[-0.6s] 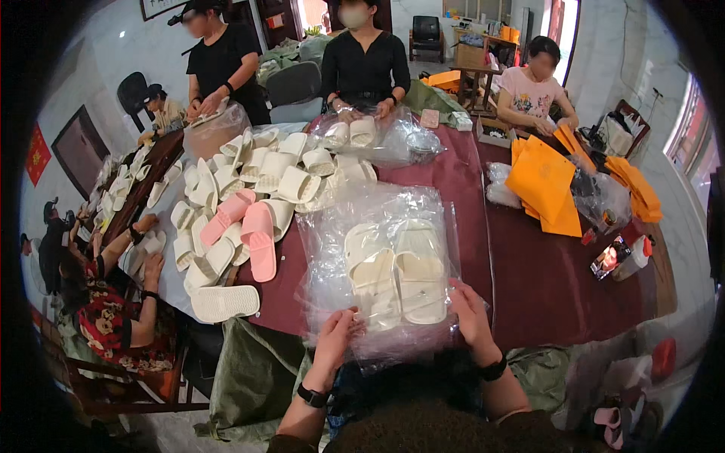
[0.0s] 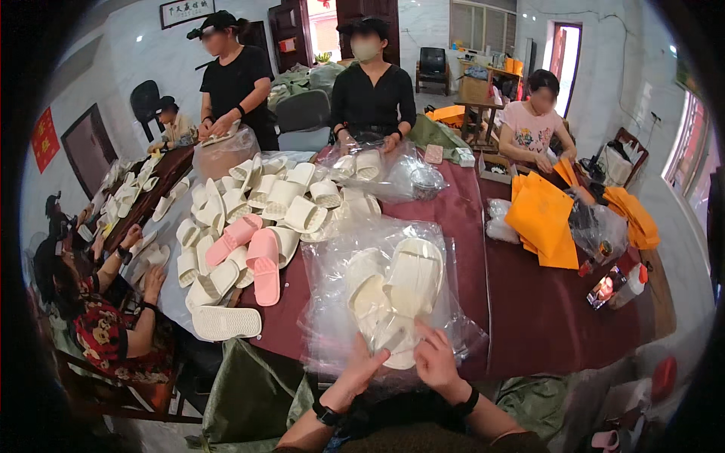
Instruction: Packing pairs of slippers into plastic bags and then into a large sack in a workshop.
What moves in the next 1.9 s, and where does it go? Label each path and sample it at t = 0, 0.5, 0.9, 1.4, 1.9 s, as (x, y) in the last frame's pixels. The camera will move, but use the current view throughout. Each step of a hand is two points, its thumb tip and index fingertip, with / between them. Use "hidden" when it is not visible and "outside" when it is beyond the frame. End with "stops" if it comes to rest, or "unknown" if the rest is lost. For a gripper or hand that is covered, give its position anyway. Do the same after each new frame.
pair of white slippers in a clear plastic bag: (397, 290) (365, 312) (231, 371) (272, 410) hidden
left hand: (387, 350)/(371, 335) (343, 351)/(333, 333) (208, 419)/(182, 377) (256, 418)/(256, 396) (221, 330)/(218, 300)
right hand: (420, 356)/(420, 352) (413, 368)/(407, 345) (409, 355)/(416, 324) stops

